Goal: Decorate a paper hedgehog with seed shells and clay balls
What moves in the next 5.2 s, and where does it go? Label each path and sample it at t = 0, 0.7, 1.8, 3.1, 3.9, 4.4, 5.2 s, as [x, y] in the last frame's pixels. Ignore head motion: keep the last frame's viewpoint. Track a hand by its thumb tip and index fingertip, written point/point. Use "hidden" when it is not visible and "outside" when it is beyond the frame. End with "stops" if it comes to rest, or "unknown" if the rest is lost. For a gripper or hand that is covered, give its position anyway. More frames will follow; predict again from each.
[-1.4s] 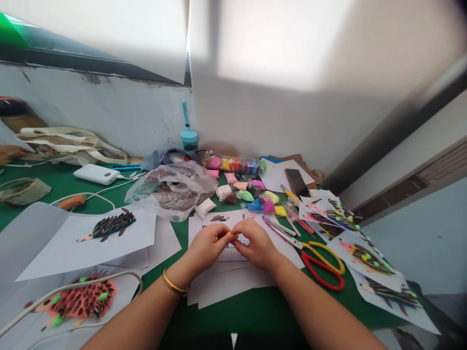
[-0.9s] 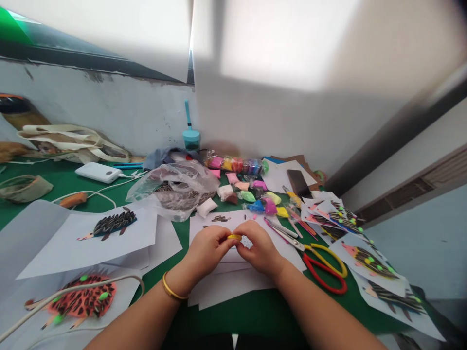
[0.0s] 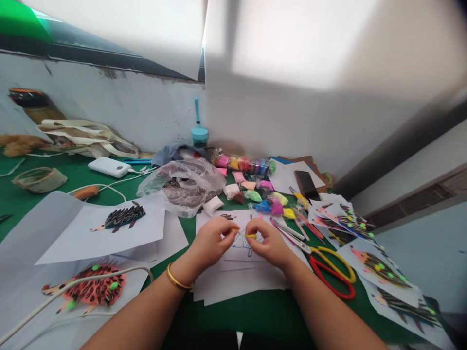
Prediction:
yellow clay piece: [236, 231] [228, 219] [228, 219] hidden hidden hidden [241, 236]
small yellow clay bit: [251, 236] [244, 212] stops
left hand: [235, 231]/[239, 232] [233, 219]/[232, 218] [229, 214]/[231, 216] [245, 231]/[242, 241] [248, 236]/[244, 241] stops
right hand: [248, 237]/[249, 238] [246, 213]/[244, 212] [270, 226]/[261, 226] [242, 242]/[239, 233] [243, 240]/[243, 239] [243, 239]/[240, 235] [243, 239]/[239, 234]

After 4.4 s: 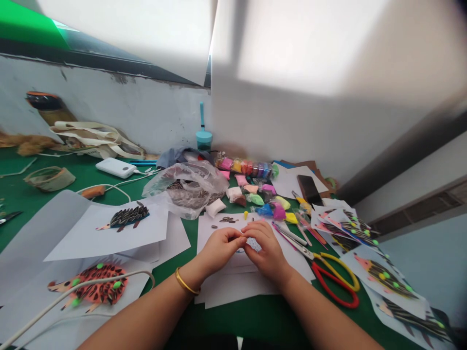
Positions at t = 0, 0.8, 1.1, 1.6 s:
left hand: [248, 238]/[246, 243] [248, 240]/[247, 242] [248, 240]/[243, 244] [246, 236]/[246, 230]

